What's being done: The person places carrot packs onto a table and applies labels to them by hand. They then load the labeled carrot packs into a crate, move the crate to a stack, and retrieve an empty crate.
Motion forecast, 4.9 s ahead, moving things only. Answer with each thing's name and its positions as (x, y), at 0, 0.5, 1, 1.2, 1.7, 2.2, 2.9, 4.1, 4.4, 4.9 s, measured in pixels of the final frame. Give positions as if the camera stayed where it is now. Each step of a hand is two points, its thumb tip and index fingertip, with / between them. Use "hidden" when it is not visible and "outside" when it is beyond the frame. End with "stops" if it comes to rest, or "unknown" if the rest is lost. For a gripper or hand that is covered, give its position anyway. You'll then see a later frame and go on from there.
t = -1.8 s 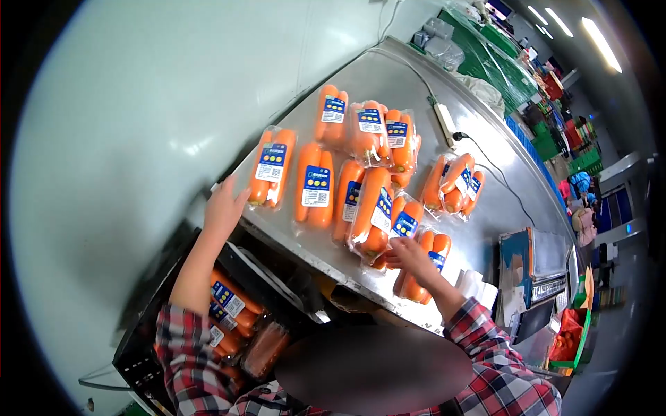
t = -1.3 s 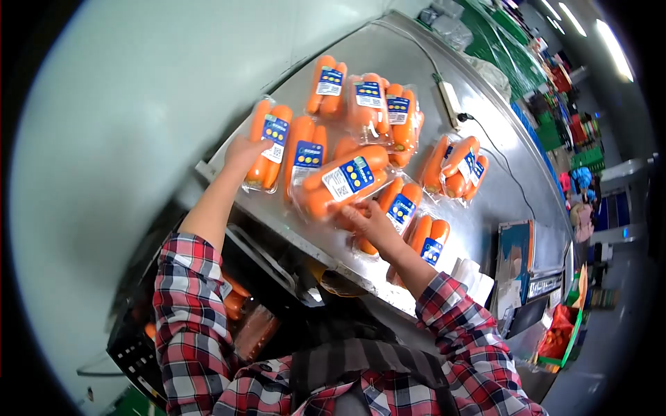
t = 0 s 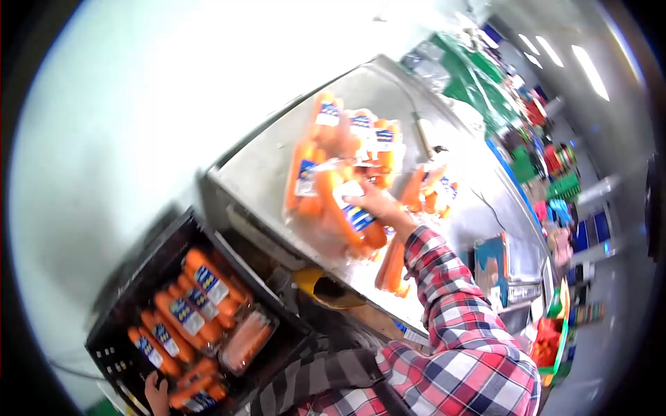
carrot pack: (351, 209) (225, 358) hidden hidden hidden hidden hidden hidden hidden hidden
carrot pack: (358, 135) (358, 135) (358, 135) (359, 134) (327, 188) (238, 245) (161, 335) (156, 342) (156, 342) hidden
carrot pack: (434, 189) (434, 189) (434, 189) (436, 187) (425, 187) (371, 187) hidden (150, 367) (142, 371) hidden
left hand: (163, 380)/(155, 371) (180, 253)/(181, 241) (338, 144)/(330, 150) (360, 129)/(352, 134) (316, 206)/(306, 194) (230, 273)/(232, 255) (162, 349)/(153, 343) (150, 368)/(146, 367) (138, 369)/(135, 367) (147, 222)/(146, 213)
right hand: (344, 201)/(343, 183) (207, 357)/(188, 343) (444, 200)/(440, 206) (440, 190)/(432, 201) (443, 191)/(432, 194) (377, 194)/(388, 168) (390, 185)/(389, 171) (262, 264)/(255, 265) (334, 237)/(329, 239) (379, 156)/(394, 158)

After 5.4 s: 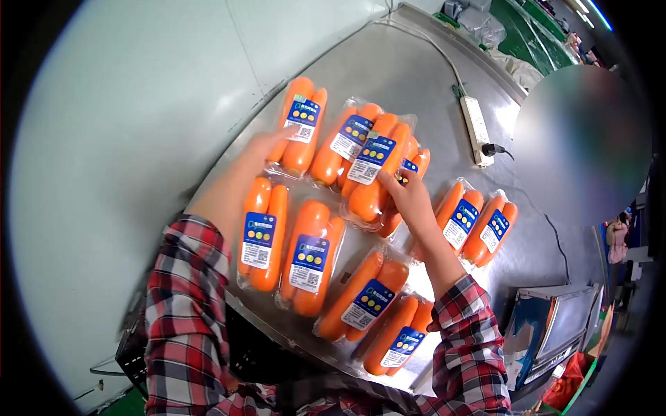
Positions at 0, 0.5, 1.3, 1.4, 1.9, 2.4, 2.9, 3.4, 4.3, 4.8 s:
carrot pack: (299, 126) (215, 156) (181, 375) (178, 364) hidden hidden hidden (167, 359) stops
carrot pack: (375, 166) (372, 169) (172, 377) (176, 372) (201, 357) stops
white sticker sheet: (455, 368) (455, 368) (455, 368) (455, 368) (455, 368) (455, 368) (421, 372) (295, 367) (271, 359) (269, 377)
left hand: (304, 131)/(297, 138) (198, 185)/(185, 176) (184, 386)/(185, 384) (185, 383)/(185, 381) (162, 375)/(172, 374) (371, 413)/(374, 408) outside/(390, 408) (243, 407)/(240, 394) (245, 407)/(257, 399) (246, 410)/(260, 400)
right hand: (380, 175)/(392, 175) (399, 169)/(395, 177) (179, 370)/(175, 348) (187, 371)/(182, 356) (242, 396)/(249, 392) (462, 391)/(475, 392) outside outside/(338, 415) outside (409, 341)/(416, 335)

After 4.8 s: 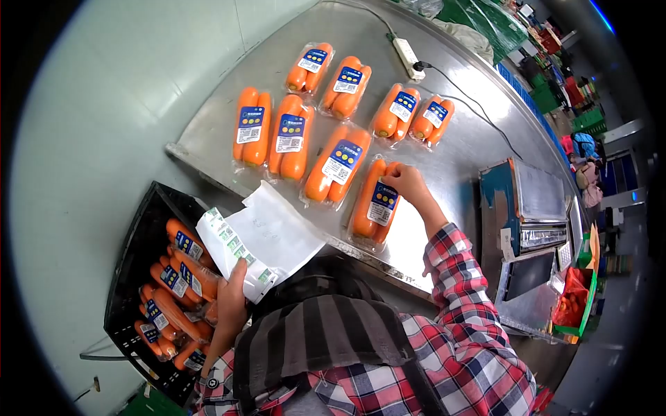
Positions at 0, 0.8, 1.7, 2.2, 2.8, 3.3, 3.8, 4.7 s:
white sticker sheet: (262, 239) (252, 235) (244, 220) (237, 215) (249, 222) (248, 223) (240, 215) (237, 205)
left hand: (240, 262)/(254, 261) (230, 265)/(240, 259) (220, 245)/(230, 244) (208, 242)/(224, 241) (204, 244)/(222, 250) (206, 234)/(218, 234) (201, 229)/(214, 227) (195, 212)/(211, 213)
right hand: (384, 177)/(390, 177) (258, 280)/(257, 275) (322, 155)/(324, 145) (222, 234)/(213, 220) (221, 254)/(214, 248) (284, 117)/(292, 112) (209, 205)/(200, 195) (213, 190)/(212, 181)

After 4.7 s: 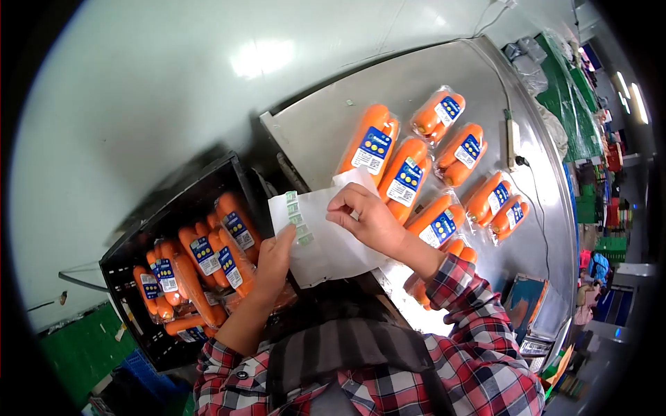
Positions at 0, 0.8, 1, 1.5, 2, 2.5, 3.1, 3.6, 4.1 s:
white sticker sheet: (328, 231) (341, 250) (345, 261) (351, 231) (386, 232) (401, 233) (396, 235) (416, 269) (441, 256)
left hand: (290, 229)/(306, 235) (294, 236)/(304, 235) (298, 238)/(309, 237) (307, 219)/(322, 222) (349, 194)/(358, 205) (366, 198)/(370, 198) (375, 196)/(383, 199) (401, 209)/(408, 217) (419, 204)/(424, 215)
right hand: (330, 224)/(334, 214) (384, 132)/(387, 134) (377, 127)/(389, 125) (336, 232)/(334, 215) (390, 209)/(390, 203) (455, 94)/(459, 100) (397, 201)/(400, 183) (436, 224)/(438, 218) (478, 136)/(482, 141)

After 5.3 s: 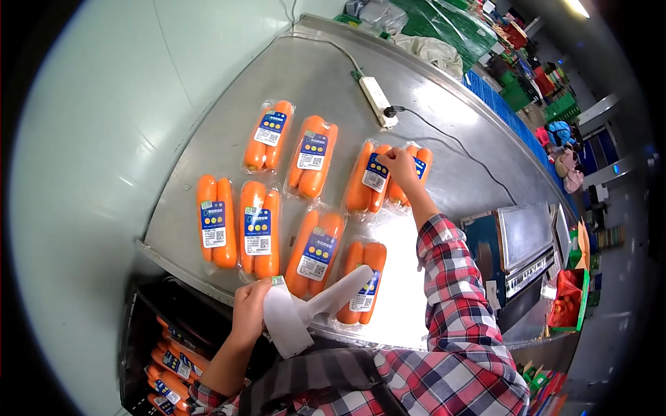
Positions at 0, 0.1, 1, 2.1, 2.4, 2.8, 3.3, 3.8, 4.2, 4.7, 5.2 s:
white sticker sheet: (302, 312) (303, 309) (256, 335) (253, 368) (252, 363) (262, 366) (267, 333) (255, 336) (279, 338) (371, 382) (462, 405)
left hand: (265, 279)/(276, 292) (266, 278)/(277, 292) (249, 322)/(251, 314) (238, 347)/(215, 311) (240, 344)/(223, 316) (248, 348)/(246, 328) (234, 316)/(238, 299) (207, 326)/(210, 316) (222, 337)/(222, 322) (359, 414)/(360, 394) (469, 404)/(476, 396)
right hand: (372, 161)/(380, 161) (371, 156)/(379, 155) (255, 318)/(250, 312) (250, 345)/(248, 341) (248, 329)/(245, 325) (252, 338)/(249, 327) (391, 179)/(393, 180) (411, 156)/(420, 152) (416, 198)/(421, 187) (386, 362)/(375, 353) (453, 411)/(452, 401)

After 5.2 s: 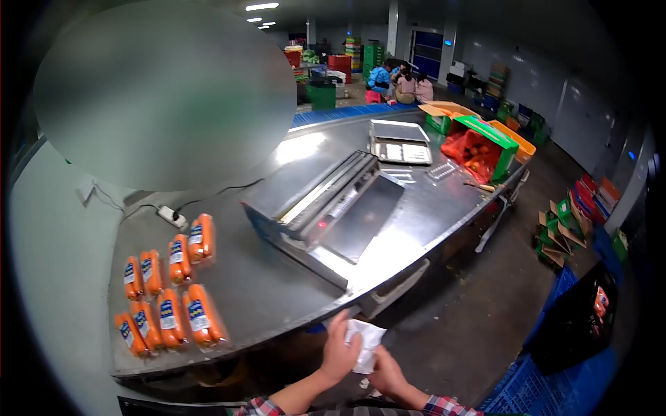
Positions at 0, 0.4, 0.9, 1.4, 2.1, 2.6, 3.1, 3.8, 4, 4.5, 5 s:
carrot pack: (202, 315) (202, 315) (202, 315) (202, 315) (202, 315) (202, 315) (202, 315) (196, 316) (197, 316) (169, 309) (166, 309)
white sticker sheet: (363, 344) (479, 289) (502, 250) (499, 276) hidden hidden hidden hidden hidden hidden hidden
left hand: (357, 336)/(351, 324) (476, 303)/(480, 286) (503, 254)/(506, 252) (487, 227)/(484, 230) (490, 254)/(485, 258) (445, 375)/(439, 375) outside (138, 363)/(139, 363) (126, 344)/(122, 348) (128, 331)/(132, 336) (127, 328)/(130, 328)
right hand: (369, 357)/(361, 348) (482, 286)/(476, 281) (505, 250)/(498, 251) (501, 269)/(499, 276) (488, 247)/(486, 248) (415, 339)/(412, 342) (229, 311)/(226, 305) (187, 314)/(203, 311) (193, 313)/(201, 313) (164, 305)/(173, 307) (160, 304)/(166, 311)

